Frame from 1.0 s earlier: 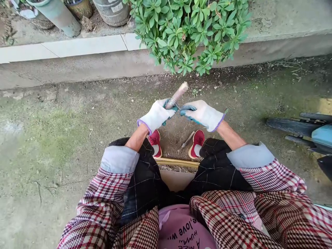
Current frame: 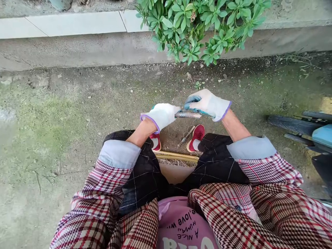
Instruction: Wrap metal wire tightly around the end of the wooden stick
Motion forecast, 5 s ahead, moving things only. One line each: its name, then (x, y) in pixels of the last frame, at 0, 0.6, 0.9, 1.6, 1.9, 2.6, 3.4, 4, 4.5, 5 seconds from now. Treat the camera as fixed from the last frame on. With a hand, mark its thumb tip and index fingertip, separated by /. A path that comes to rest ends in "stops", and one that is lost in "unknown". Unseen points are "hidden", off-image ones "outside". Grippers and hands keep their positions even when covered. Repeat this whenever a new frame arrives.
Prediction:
thick wooden stick: (179, 114) (174, 107) (179, 116) (180, 111) (170, 90) (169, 87) (171, 96) (171, 90) (177, 111) (169, 89)
thin stick wire spool: (186, 136) (186, 136) (186, 136) (186, 136) (186, 136) (183, 131) (183, 129) (182, 129) (183, 123) (182, 124)
thin metal wire: (182, 111) (178, 105) (182, 112) (184, 109) (172, 99) (173, 97) (172, 100) (175, 94) (179, 109) (171, 94)
left hand: (173, 116)/(175, 116) (168, 109)/(169, 109) (173, 120)/(173, 122) (176, 115)/(176, 115) (167, 99)/(168, 98) (168, 97)/(170, 97) (165, 101)/(167, 100) (170, 101)/(171, 100) (170, 113)/(172, 114) (165, 97)/(166, 96)
right hand: (186, 107)/(187, 109) (182, 104)/(185, 107) (183, 105)/(185, 108) (187, 101)/(189, 103) (177, 109)/(177, 113) (174, 107)/(177, 109) (172, 106)/(175, 108) (177, 103)/(181, 105) (182, 104)/(184, 105) (174, 106)/(178, 108)

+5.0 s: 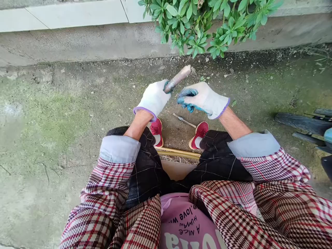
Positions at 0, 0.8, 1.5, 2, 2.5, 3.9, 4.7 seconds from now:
thick wooden stick: (172, 84) (174, 90) (179, 87) (179, 108) (173, 85) hidden (173, 93)
thin stick wire spool: (185, 121) (184, 121) (186, 115) (177, 116) (182, 115) (173, 104) (173, 102)
thin metal wire: (174, 89) (175, 94) (181, 89) (183, 105) (175, 88) (175, 91) (175, 96)
left hand: (169, 93)/(169, 91) (169, 99)/(170, 98) (175, 99)/(177, 98) (171, 111)/(172, 113) (168, 93)/(168, 93) unknown
right hand: (177, 101)/(181, 103) (179, 100)/(180, 103) (181, 93)/(186, 95) (187, 99)/(187, 102) (181, 97)/(184, 99) (175, 98)/(180, 102) (178, 103)/(181, 106)

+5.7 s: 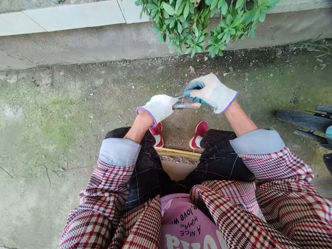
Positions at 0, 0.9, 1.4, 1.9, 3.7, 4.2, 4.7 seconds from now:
thick wooden stick: (179, 106) (181, 98) (175, 99) hidden (176, 113) (174, 100) (173, 83)
thin stick wire spool: (180, 97) hidden hidden hidden (175, 87) (172, 93) (177, 93)
thin metal wire: (183, 101) (182, 97) (179, 97) (172, 93) (179, 110) (172, 97) (176, 91)
right hand: (188, 94)/(186, 97) (186, 93)/(188, 93) (180, 98)/(183, 98) (177, 102)/(177, 106) (183, 105)/(181, 108) (175, 110)/(175, 113) (182, 100)/(182, 104)

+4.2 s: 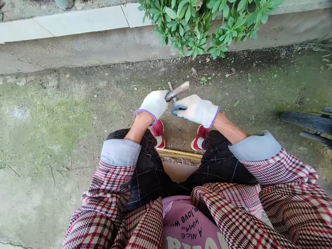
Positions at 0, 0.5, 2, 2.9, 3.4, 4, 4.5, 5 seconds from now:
thick wooden stick: (176, 101) (174, 85) (174, 91) (172, 82) (168, 77) (169, 77) (169, 78) (176, 86)
thin stick wire spool: (173, 95) (178, 94) hidden hidden (188, 106) stops
thin metal wire: (173, 99) (177, 93) (175, 96) (178, 88) (175, 84) (176, 85) (176, 84) (179, 90)
right hand: (176, 111)/(176, 114) (183, 102)/(183, 105) (179, 107)/(179, 109) (180, 95)/(184, 97) (181, 97)/(182, 96) (183, 94)/(184, 95) (179, 90)/(183, 93) (184, 91)/(195, 95)

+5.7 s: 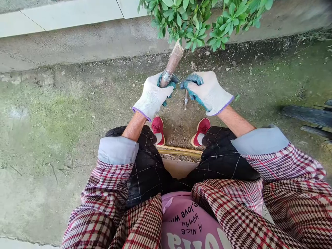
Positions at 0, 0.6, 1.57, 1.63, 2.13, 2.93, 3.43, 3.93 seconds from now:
thick wooden stick: (169, 73) (174, 90) (184, 98) (180, 89) (182, 104) (185, 101) (175, 101) hidden
thin stick wire spool: (186, 100) hidden (191, 110) (189, 109) (190, 103) (193, 100) (193, 108) (193, 110)
thin metal wire: (174, 80) (176, 93) (186, 97) (184, 90) (188, 96) (187, 97) (178, 100) (175, 92)
left hand: (174, 86)/(175, 82) (168, 96)/(169, 97) (179, 107)/(182, 107) (179, 102)/(183, 101) (175, 108)/(176, 109) (180, 110)/(182, 109) (167, 103)/(169, 104) unknown
right hand: (181, 86)/(188, 92) (182, 100)/(181, 102) (192, 90)/(195, 92) (190, 90)/(194, 92) (193, 90)/(192, 92) (195, 87)/(195, 90) (184, 98)/(183, 101) (180, 101)/(180, 104)

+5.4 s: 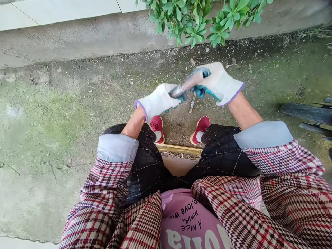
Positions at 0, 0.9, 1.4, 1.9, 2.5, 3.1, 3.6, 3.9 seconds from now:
thick wooden stick: (181, 89) (178, 87) (181, 105) (171, 81) (172, 78) (172, 76) (181, 101) (172, 75)
thin stick wire spool: (193, 102) (189, 104) (188, 104) (187, 104) (196, 107) (196, 113) (194, 112) (193, 112)
thin metal wire: (183, 90) (180, 89) (183, 101) (173, 85) (177, 84) (177, 83) (183, 97) (177, 82)
left hand: (179, 101)/(183, 100) (172, 95)/(174, 94) (173, 108)/(173, 109) (167, 92)/(168, 92) (171, 94)/(175, 92) (170, 93)/(174, 90) (175, 109)/(177, 108) (172, 92)/(176, 89)
right hand: (184, 85)/(193, 84) (185, 94)/(188, 96) (188, 95)/(188, 96) (179, 96)/(182, 96) (179, 96)/(182, 97) (181, 93)/(183, 95) (187, 91)/(188, 91) (178, 91)/(185, 90)

